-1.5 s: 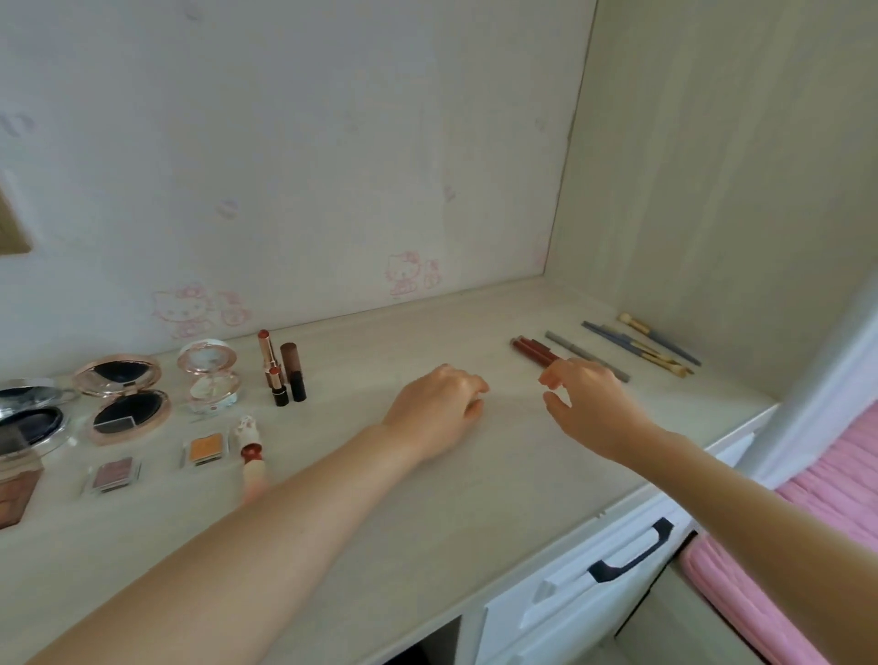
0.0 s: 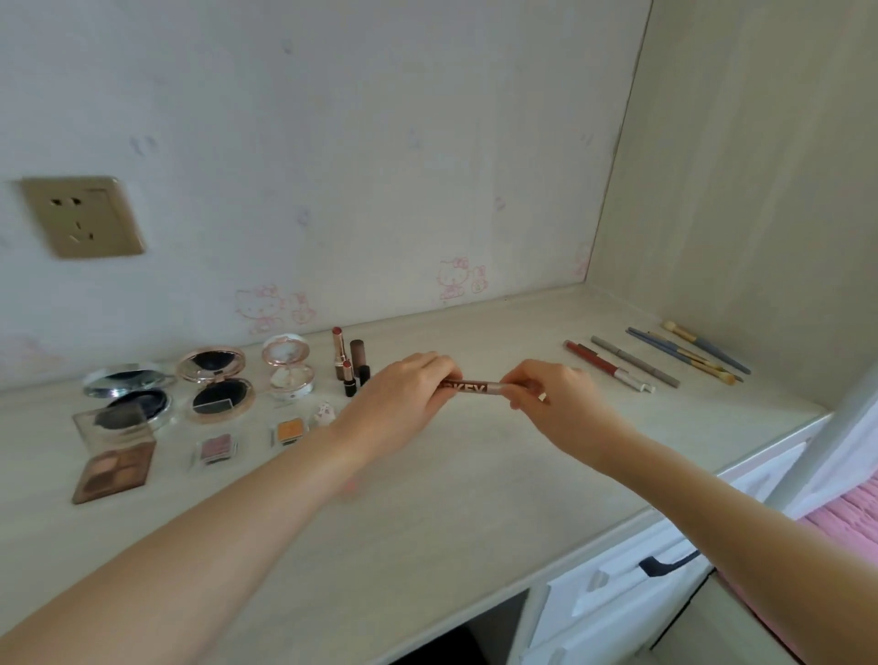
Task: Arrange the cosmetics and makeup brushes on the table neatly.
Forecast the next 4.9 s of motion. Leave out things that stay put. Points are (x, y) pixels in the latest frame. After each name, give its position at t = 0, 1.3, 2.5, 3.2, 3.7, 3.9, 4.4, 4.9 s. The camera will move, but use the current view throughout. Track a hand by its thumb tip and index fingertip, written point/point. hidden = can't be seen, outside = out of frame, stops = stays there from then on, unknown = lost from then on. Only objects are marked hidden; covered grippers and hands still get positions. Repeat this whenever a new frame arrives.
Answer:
brown Colorkey lip gloss with rose-gold cap: (473, 388) (172, 507) (170, 510) (174, 505) (178, 503) (187, 509) (186, 505) (193, 501)
left hand: (456, 385)/(456, 380) (181, 518)/(169, 509) (178, 520)/(170, 505) (181, 519)/(172, 503) (174, 516)/(183, 492) (181, 513)/(194, 490) (175, 516)/(186, 499) (183, 519)/(180, 488)
right hand: (503, 385)/(499, 391) (238, 471)/(223, 488) (247, 491)/(226, 479) (246, 472)/(236, 487) (255, 482)/(234, 475) (255, 466)/(237, 488) (265, 465)/(244, 490) (280, 470)/(253, 460)

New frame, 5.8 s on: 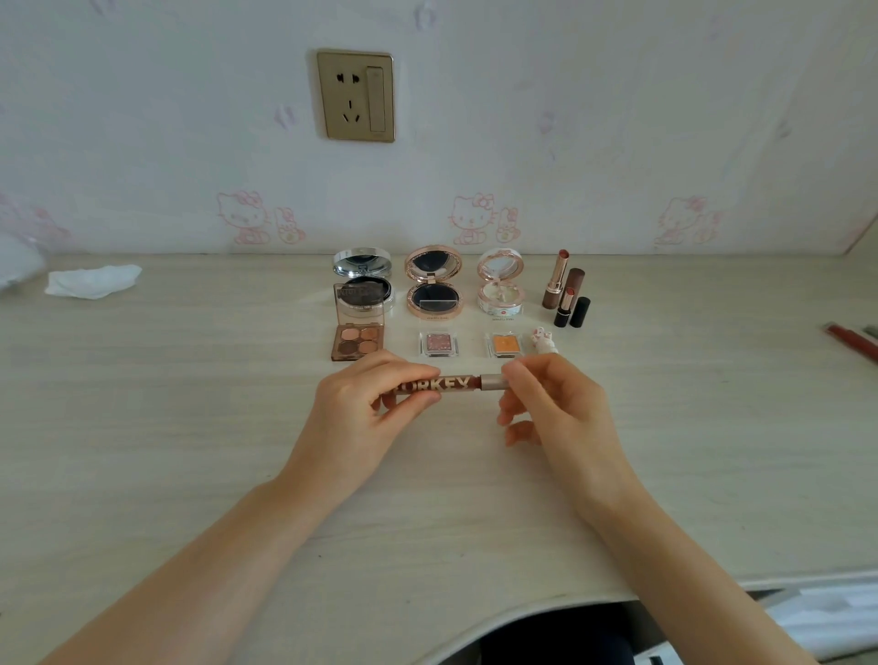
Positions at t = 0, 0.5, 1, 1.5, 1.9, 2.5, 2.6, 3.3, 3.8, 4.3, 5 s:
brown Colorkey lip gloss with rose-gold cap: (454, 383) (458, 375) (560, 384) (637, 402) (608, 398) (590, 395) (591, 395) (591, 388) stops
red Colorkey lip gloss with silver cap: (859, 344) (859, 344) (859, 344) (859, 344) (859, 344) (859, 344) (859, 344) (859, 344) (859, 344) outside (843, 371)
left hand: (438, 395)/(439, 368) (437, 390)/(439, 360) (552, 409)/(566, 387) (664, 483)/(656, 410) (655, 473)/(636, 412) (639, 462)/(624, 422) (637, 461)/(624, 423) (674, 431)/(683, 409) (835, 386)/(862, 381) (845, 357)/outside (827, 348)/(851, 348)
right hand: (507, 368)/(501, 375) (535, 368)/(525, 352) (618, 322)/(615, 308) (623, 311)/(621, 313) (572, 320)/(574, 323) (556, 328)/(561, 328) (557, 328)/(563, 329) (726, 372)/(710, 359) outside outside outside

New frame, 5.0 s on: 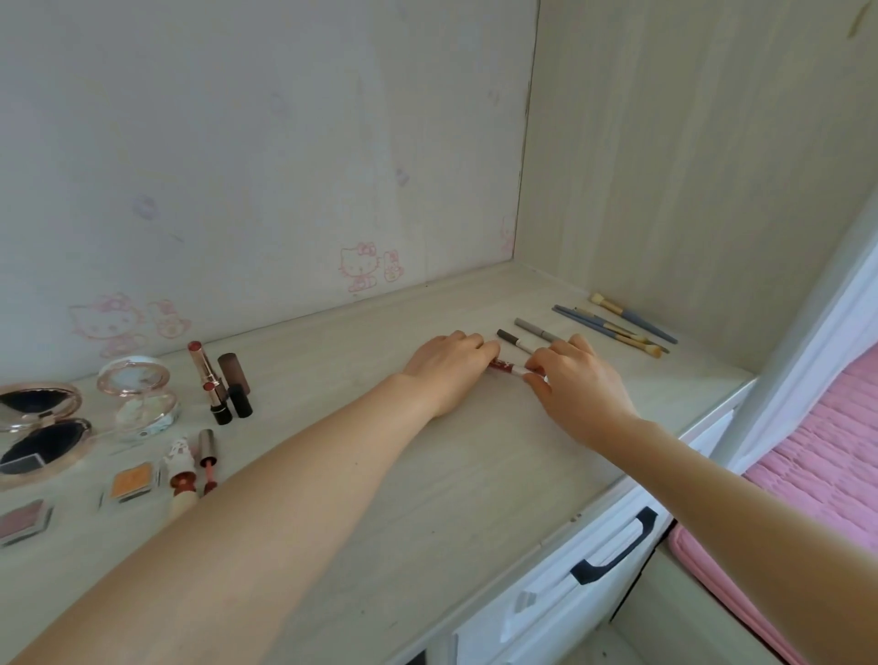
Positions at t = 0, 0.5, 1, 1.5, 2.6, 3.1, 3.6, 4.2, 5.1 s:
red Colorkey lip gloss with silver cap: (503, 366) (380, 364) (45, 527) outside outside outside outside outside (120, 551)
left hand: (469, 357)/(488, 351) (343, 359)/(359, 352) outside/(20, 520) outside outside outside outside outside outside/(103, 601)
right hand: (524, 369)/(529, 361) (422, 374)/(415, 369) (97, 507)/(111, 507) outside outside outside outside outside (196, 426)/(170, 407)

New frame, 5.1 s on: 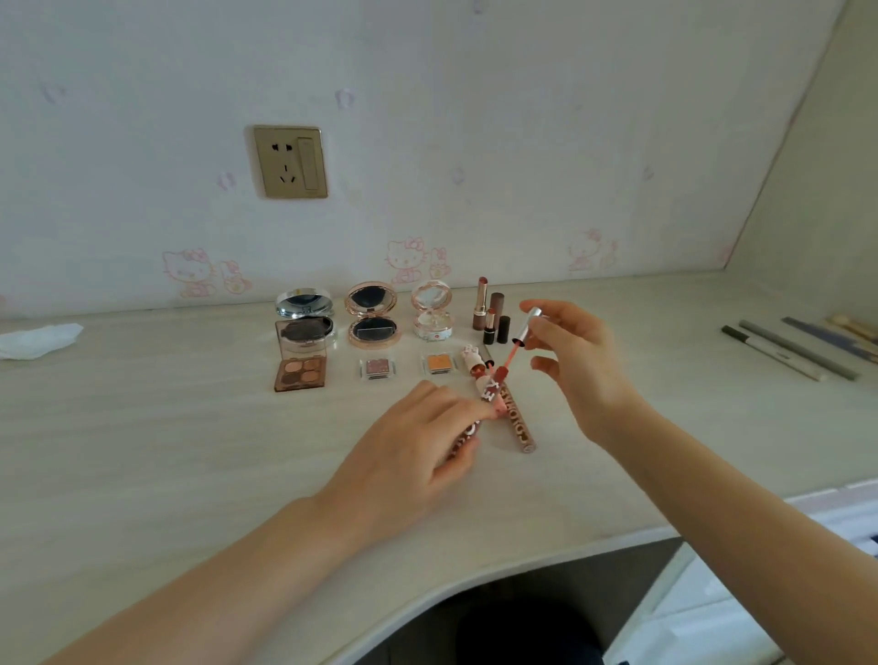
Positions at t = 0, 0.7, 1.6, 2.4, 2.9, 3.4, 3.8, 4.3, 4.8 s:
red Colorkey lip gloss with silver cap: (491, 387) (546, 396) (519, 389) (510, 380) stops
white eyeliner pen: (774, 354) (774, 354) (774, 354) (774, 354) (774, 354) (765, 356) (750, 355) (732, 367) (660, 368)
dark gray eyeliner cap: (734, 333) (734, 333) (734, 333) (734, 333) (734, 333) (739, 337) (724, 341) (697, 357) (616, 348)
left hand: (477, 434)/(494, 409) (567, 457)/(561, 416) (554, 441)/(550, 416) (572, 433)/(577, 409) (707, 377)/(712, 366) (748, 335)/(755, 314) (724, 333)/(732, 330) (698, 350)/(704, 353) (630, 347)/(639, 343)
right hand: (530, 323)/(516, 307) (532, 323)/(522, 322) (492, 344)/(500, 348) (626, 399)/(607, 380) (802, 400)/(783, 382) (819, 364)/(813, 355) (810, 360)/(804, 369) (808, 372)/(790, 366) (732, 392)/(722, 381)

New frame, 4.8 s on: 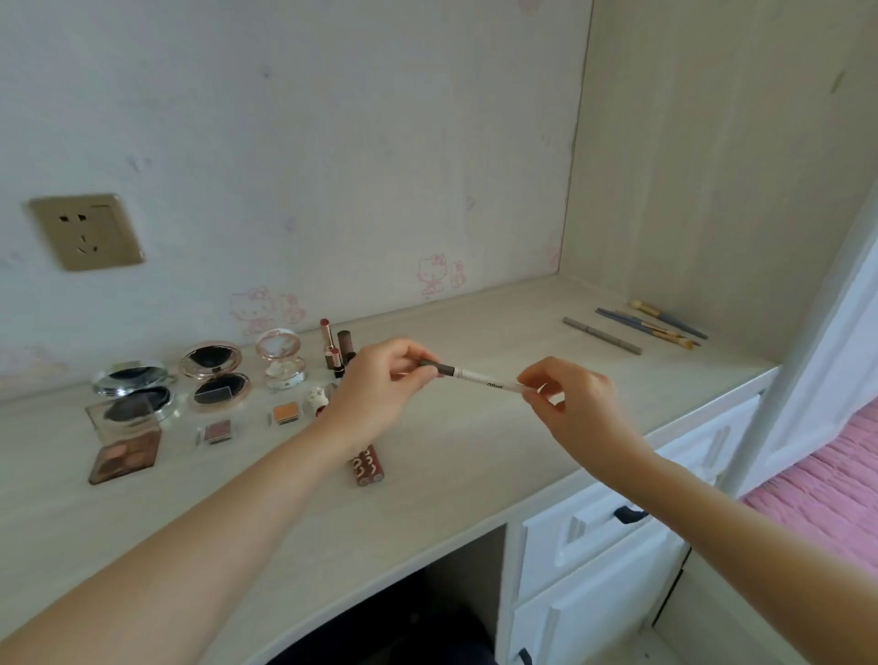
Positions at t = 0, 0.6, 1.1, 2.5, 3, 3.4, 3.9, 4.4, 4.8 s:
white eyeliner pen: (477, 378) (286, 396) (202, 439) (205, 495) (193, 496) (200, 483) (220, 436) (330, 438) (408, 411)
dark gray eyeliner cap: (440, 367) (247, 356) (220, 395) (247, 481) (258, 474) (288, 449) (316, 420) (398, 398) (429, 393)
left hand: (436, 368)/(440, 364) (267, 392)/(283, 386) (204, 440)/(208, 438) (213, 500)/(193, 505) (225, 506)/(188, 499) (180, 485)/(189, 472) (197, 455)/(209, 457) (362, 477)/(345, 404) (438, 434)/(415, 390)
right hand: (527, 390)/(519, 382) (320, 437)/(315, 433) (270, 461)/(254, 447) (263, 493)/(239, 478) (264, 482)/(246, 464) (280, 457)/(265, 444) (308, 435)/(296, 408) (396, 408)/(387, 383) (434, 394)/(420, 392)

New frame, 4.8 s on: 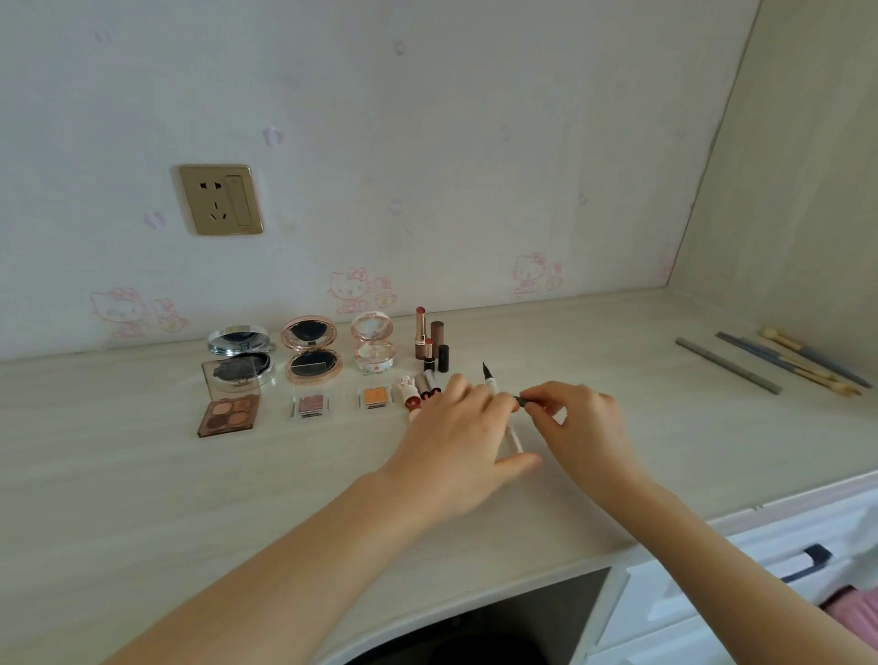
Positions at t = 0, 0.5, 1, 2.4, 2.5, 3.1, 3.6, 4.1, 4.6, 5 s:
white eyeliner pen: (506, 418) (492, 418) (484, 415) (467, 413) stops
dark gray eyeliner cap: (523, 400) (520, 413) (515, 416) hidden hidden (470, 407) stops
gray eyebrow pencil: (727, 365) (727, 365) (727, 365) (727, 365) (727, 365) (727, 364) (730, 376) (710, 384) (599, 379) (432, 407)
left hand: (545, 451)/(517, 396) (550, 458)/(510, 421) (512, 446)/(495, 425) (517, 400)/(512, 395) (547, 399)/(544, 395) (699, 374)/(699, 361) (725, 372)/(724, 348) (681, 365)/(679, 371) (566, 378)/(569, 378) (386, 421)/(398, 407)
right hand: (532, 403)/(518, 398) (522, 408)/(522, 402) (529, 416)/(508, 403) (578, 407)/(563, 392) (615, 405)/(600, 389) (774, 392)/(763, 371) (765, 378)/(752, 381) (764, 386)/(748, 384) (657, 383)/(645, 376) (478, 407)/(468, 397)

